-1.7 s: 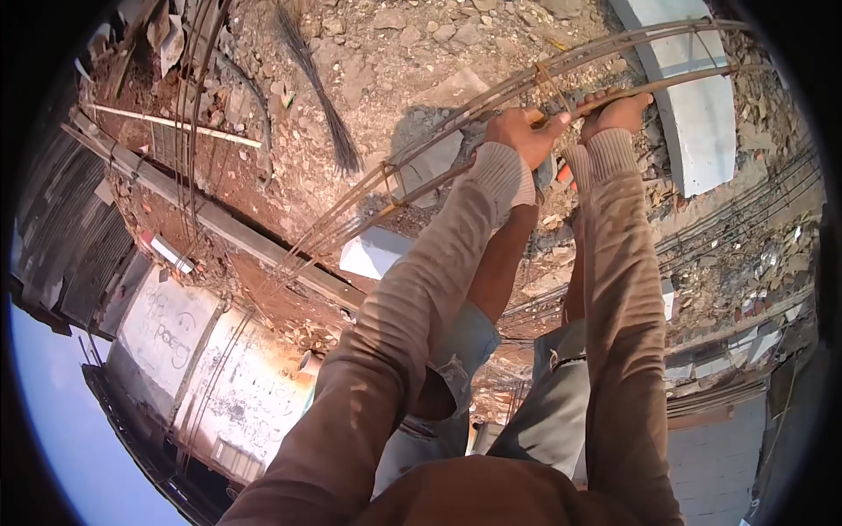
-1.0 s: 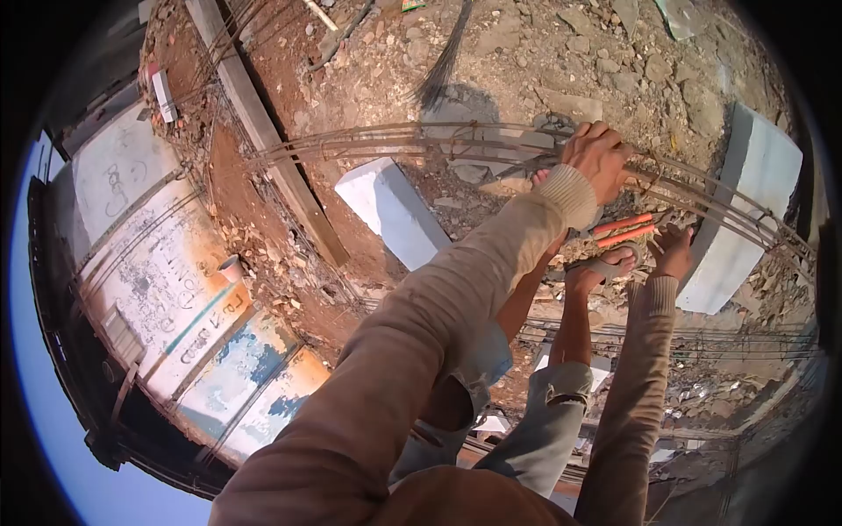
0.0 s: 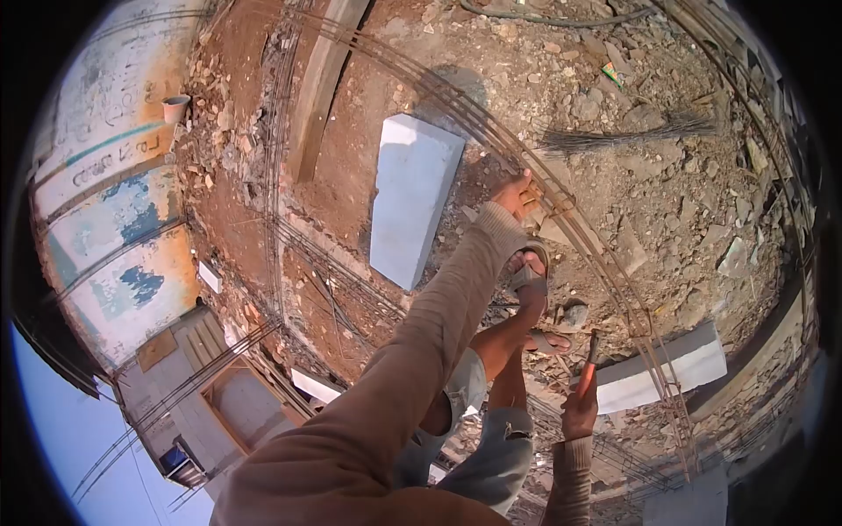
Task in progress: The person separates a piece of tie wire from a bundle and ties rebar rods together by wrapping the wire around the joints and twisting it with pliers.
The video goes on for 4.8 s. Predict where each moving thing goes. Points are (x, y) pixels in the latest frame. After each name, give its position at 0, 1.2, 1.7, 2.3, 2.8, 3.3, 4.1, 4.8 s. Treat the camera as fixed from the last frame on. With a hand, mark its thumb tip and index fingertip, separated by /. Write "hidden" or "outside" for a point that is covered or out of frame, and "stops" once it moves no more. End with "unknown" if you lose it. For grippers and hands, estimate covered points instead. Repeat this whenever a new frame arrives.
orange-handled pliers: (588, 368) (407, 101) (395, 128) (404, 135) (466, 151) (533, 223) (541, 232) (509, 302)
long rusty rebar cage: (546, 191) (461, 115) (456, 120) (465, 118) (471, 152) (535, 176) (545, 191) (523, 231)
left hand: (530, 168)/(530, 176) (558, 165)/(549, 189) (548, 176)/(539, 201) (559, 176)/(544, 206) (529, 193)/(530, 211) (611, 289)/(609, 281) (610, 286)/(609, 285) (526, 341)/(530, 341)
right hand: (575, 391)/(593, 364) (504, 99)/(481, 77) (499, 122)/(473, 106) (499, 121)/(484, 101) (562, 156)/(555, 131) (621, 230)/(612, 205) (627, 230)/(622, 209) (629, 298)/(599, 260)

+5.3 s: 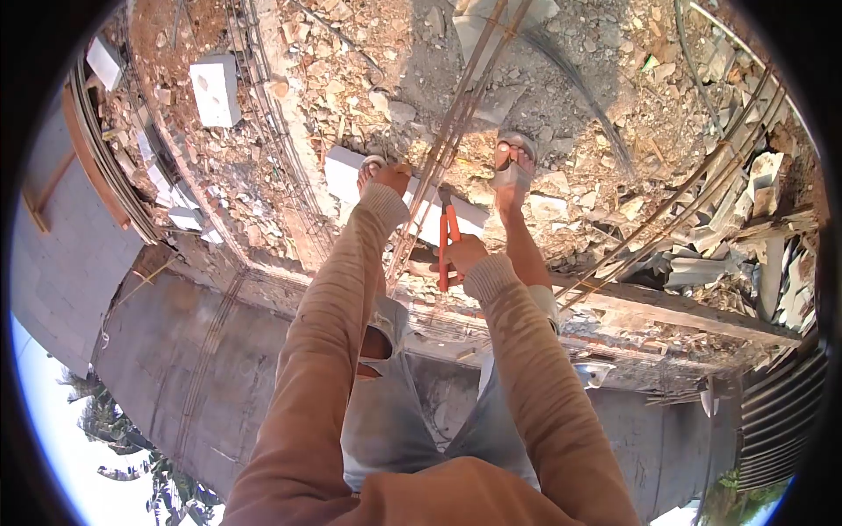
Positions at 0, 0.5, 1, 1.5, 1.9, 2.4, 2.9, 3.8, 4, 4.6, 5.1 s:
orange-handled pliers: (447, 234) (415, 204) (411, 201) (437, 199) (431, 207) (408, 199) (418, 197) (451, 179) (443, 230) (399, 205) (442, 202)
long rusty rebar cage: (471, 85) (456, 122) (451, 125) (454, 122) (453, 126) (452, 124) (446, 126) (442, 133) (443, 130) (463, 123) (462, 135)
left hand: (402, 172)/(400, 169) (429, 154)/(437, 166) (427, 167)/(431, 174) (425, 162)/(434, 169) (426, 163)/(433, 164) (425, 167)/(432, 168) (422, 165)/(432, 166) (405, 169)/(421, 176) (402, 169)/(419, 175) (422, 212)/(420, 207) (425, 215)/(418, 215)
right hand: (440, 253)/(445, 245) (403, 227)/(408, 212) (402, 215)/(399, 207) (423, 221)/(430, 227) (424, 225)/(429, 220) (413, 199)/(401, 196) (419, 191)/(409, 190) (430, 200)/(446, 195) (439, 257)/(450, 248) (418, 236)/(423, 212) (447, 228)/(450, 204)

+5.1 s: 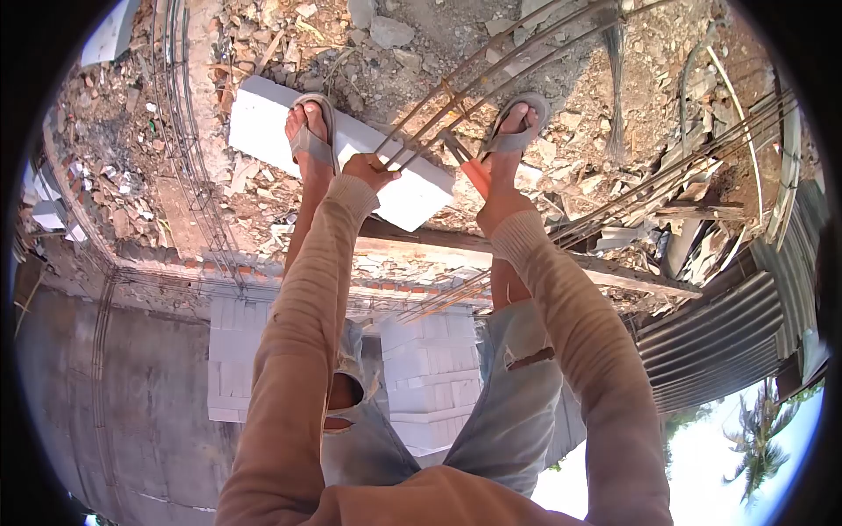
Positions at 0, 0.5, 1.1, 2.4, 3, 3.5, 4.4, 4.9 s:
orange-handled pliers: (468, 164) (438, 185) (457, 166) (451, 166) (555, 189) (630, 65) (634, 213) (471, 412)
long rusty rebar cage: (480, 82) (471, 82) (465, 80) (460, 73) (485, 45) (498, 6) (474, 40) (474, 40)
bundle of tie wire: (616, 76) (616, 76) (616, 76) (616, 76) (616, 76) (623, 47) (638, 185) (448, 392)
left hand: (395, 176)/(383, 176) (404, 176)/(379, 176) (403, 176)/(374, 179) (396, 175)/(373, 179) (382, 171)/(364, 163) (379, 166)/(366, 158) (391, 252)/(380, 248) (359, 346)/(355, 328)
right hand: (473, 200)/(482, 168) (479, 233)/(488, 207) (481, 222)/(492, 202) (477, 222)/(493, 200) (543, 227)/(556, 225) (621, 89)/(639, 94) (612, 234)/(621, 230) (476, 423)/(486, 423)

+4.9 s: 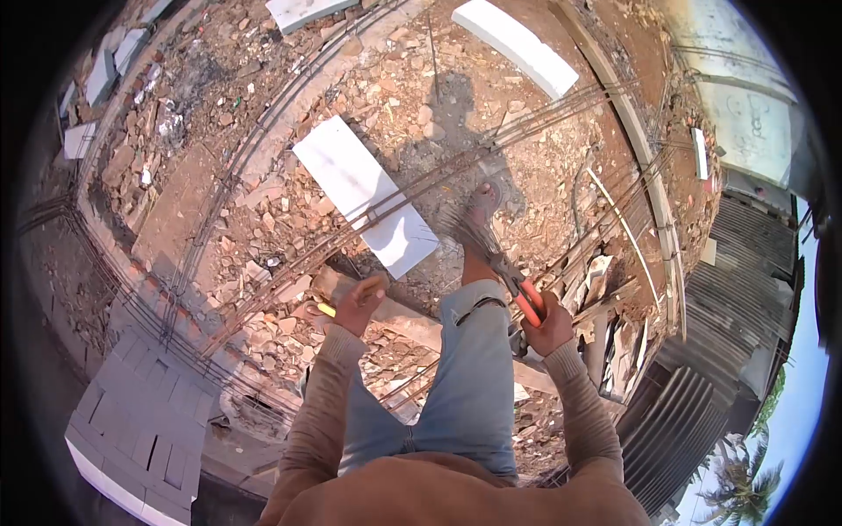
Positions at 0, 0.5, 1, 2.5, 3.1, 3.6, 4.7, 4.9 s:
orange-handled pliers: (521, 292) (338, 404) (354, 355) (296, 347) (304, 290) (313, 285) (305, 328) (286, 314)
long rusty rebar cage: (454, 167) (454, 167) (454, 167) (274, 295) (271, 303) (271, 309) (279, 307) (284, 303)
bundle of tie wire: (500, 263) (289, 401) (338, 339) (319, 324) stops
left hand: (381, 287)/(378, 273) (205, 385)/(229, 360) (229, 386)/(219, 380) (238, 340)/(234, 338) (238, 344)/(236, 345) stops
right hand: (526, 317)/(537, 303) (358, 415)/(354, 402) (352, 372)/(358, 366) (293, 359)/(300, 351) (317, 306)/(319, 295) (328, 307)/(332, 298) (316, 344)/(322, 337) (304, 327)/(311, 320)

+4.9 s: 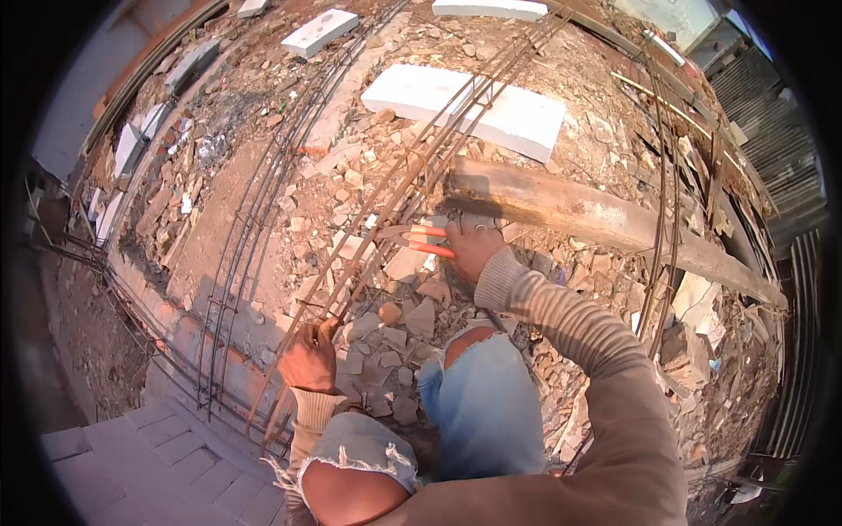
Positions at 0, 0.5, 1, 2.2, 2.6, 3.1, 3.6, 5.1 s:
orange-handled pliers: (418, 238) (448, 224) (449, 169) (480, 28) (525, 56) (517, 124) hidden hidden
long rusty rebar cage: (414, 171) (408, 185) (388, 198) (409, 165) (405, 180) (409, 193) (398, 219) (368, 247)
left hand: (329, 320)/(314, 333) (340, 325)/(322, 333) (338, 328)/(323, 341) (345, 338)/(337, 347) (356, 331)/(346, 341) (352, 339)/(339, 352) (343, 326)/(325, 335) (336, 323)/(329, 325)
right hand: (459, 250)/(467, 228) (481, 246)/(487, 225) (477, 193)/(482, 182) (519, 57)/(522, 43) (556, 75)/(558, 62) (551, 153)/(554, 141) (498, 382)/(497, 371) (452, 268)/(444, 263)

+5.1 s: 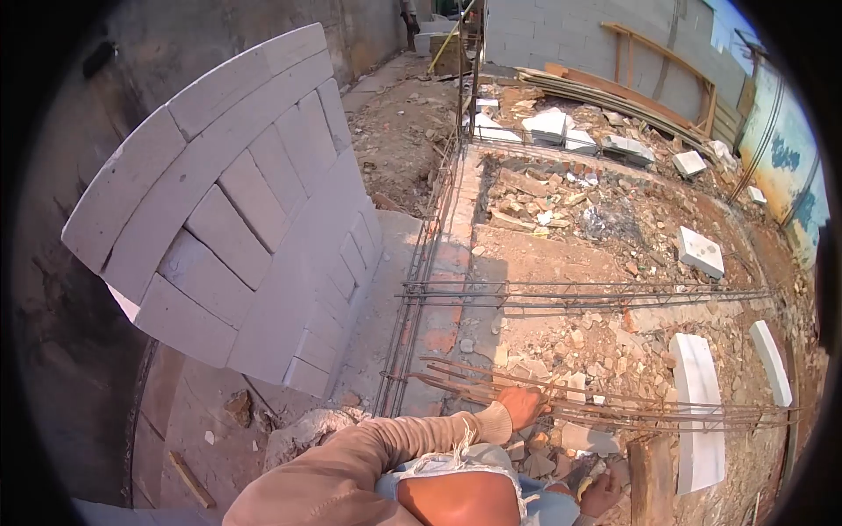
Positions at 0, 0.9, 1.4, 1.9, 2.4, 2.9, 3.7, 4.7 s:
long rusty rebar cage: (612, 413) (613, 412) (614, 414) (639, 423) (659, 435) stops
single piece of tie wire: hidden hidden hidden hidden (580, 481) (615, 430) (597, 408) (550, 412)
left hand: (544, 409)/(536, 402) (546, 413)/(532, 406) (542, 416)/(532, 405) (544, 402)/(540, 392) (563, 406)/(575, 385) (603, 426)/(603, 424) (616, 324)/(632, 326) (551, 385)/(535, 393)
right hand: (605, 473)/(606, 465) (581, 465)/(580, 461) (578, 473)/(578, 468) (572, 506)/(574, 502) (580, 484)/(582, 485) (623, 443)/(626, 439) (595, 426)/(598, 416) (554, 445)/(552, 431)

